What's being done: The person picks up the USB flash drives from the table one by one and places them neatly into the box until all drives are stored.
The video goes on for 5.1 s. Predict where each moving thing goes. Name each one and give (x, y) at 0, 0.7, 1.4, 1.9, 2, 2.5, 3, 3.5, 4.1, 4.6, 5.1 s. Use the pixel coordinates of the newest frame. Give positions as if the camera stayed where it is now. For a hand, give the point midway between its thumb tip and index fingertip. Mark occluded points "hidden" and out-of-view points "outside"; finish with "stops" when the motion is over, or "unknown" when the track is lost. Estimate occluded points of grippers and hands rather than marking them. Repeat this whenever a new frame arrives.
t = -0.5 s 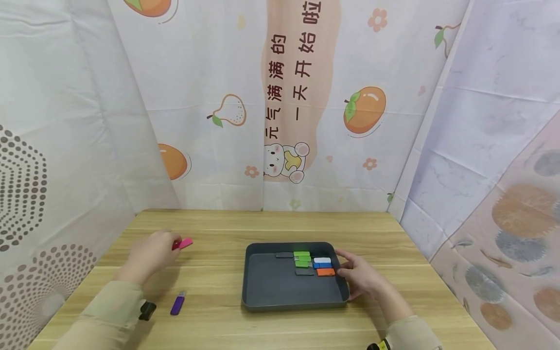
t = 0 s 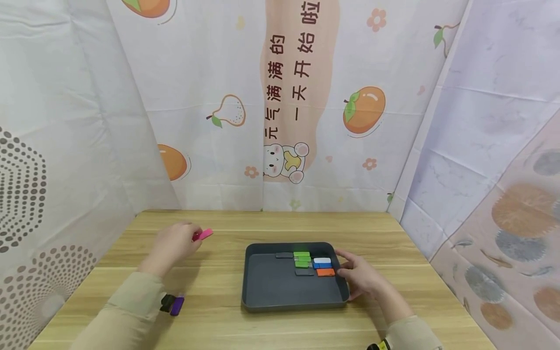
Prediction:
pink USB flash drive: (203, 234) (230, 228) (262, 229) (275, 235) (276, 236) (283, 244) (287, 253) (285, 260) stops
left hand: (195, 242) (225, 235) (256, 235) (269, 240) (271, 241) (274, 249) (278, 258) (276, 264) (277, 262) (277, 259) (276, 254)

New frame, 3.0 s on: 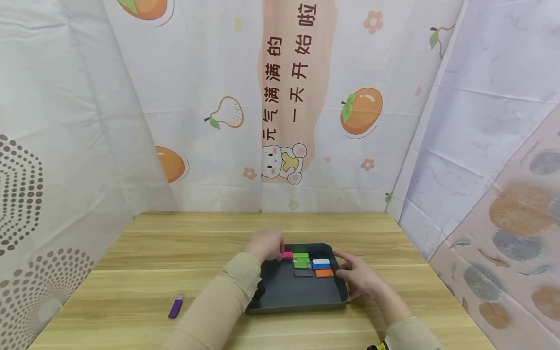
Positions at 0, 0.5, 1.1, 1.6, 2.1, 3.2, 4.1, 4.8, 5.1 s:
purple USB flash drive: (176, 307) (176, 307) (176, 307) (176, 307) (176, 307) hidden (176, 307) (174, 301) (184, 290)
left hand: (277, 260) (275, 266) (276, 264) (275, 261) (275, 255) (214, 264) (174, 301) (176, 298) (188, 286)

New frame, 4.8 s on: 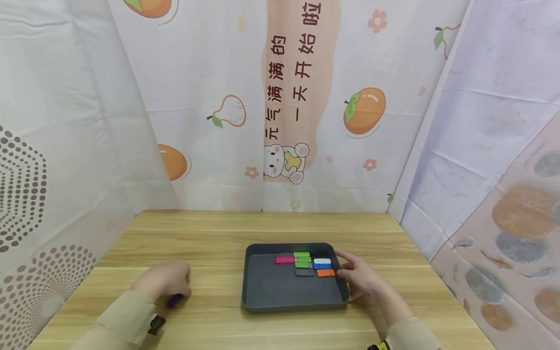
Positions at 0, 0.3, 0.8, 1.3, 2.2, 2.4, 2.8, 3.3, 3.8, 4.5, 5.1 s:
purple USB flash drive: (176, 298) (186, 287) (189, 283) (189, 282) (222, 250) (236, 243) (258, 237) (275, 240) (273, 254) stops
left hand: (177, 295) (190, 284) (185, 287) (179, 289) (213, 258) (229, 252) (252, 245) (269, 247) (269, 255) (262, 262) (260, 260)

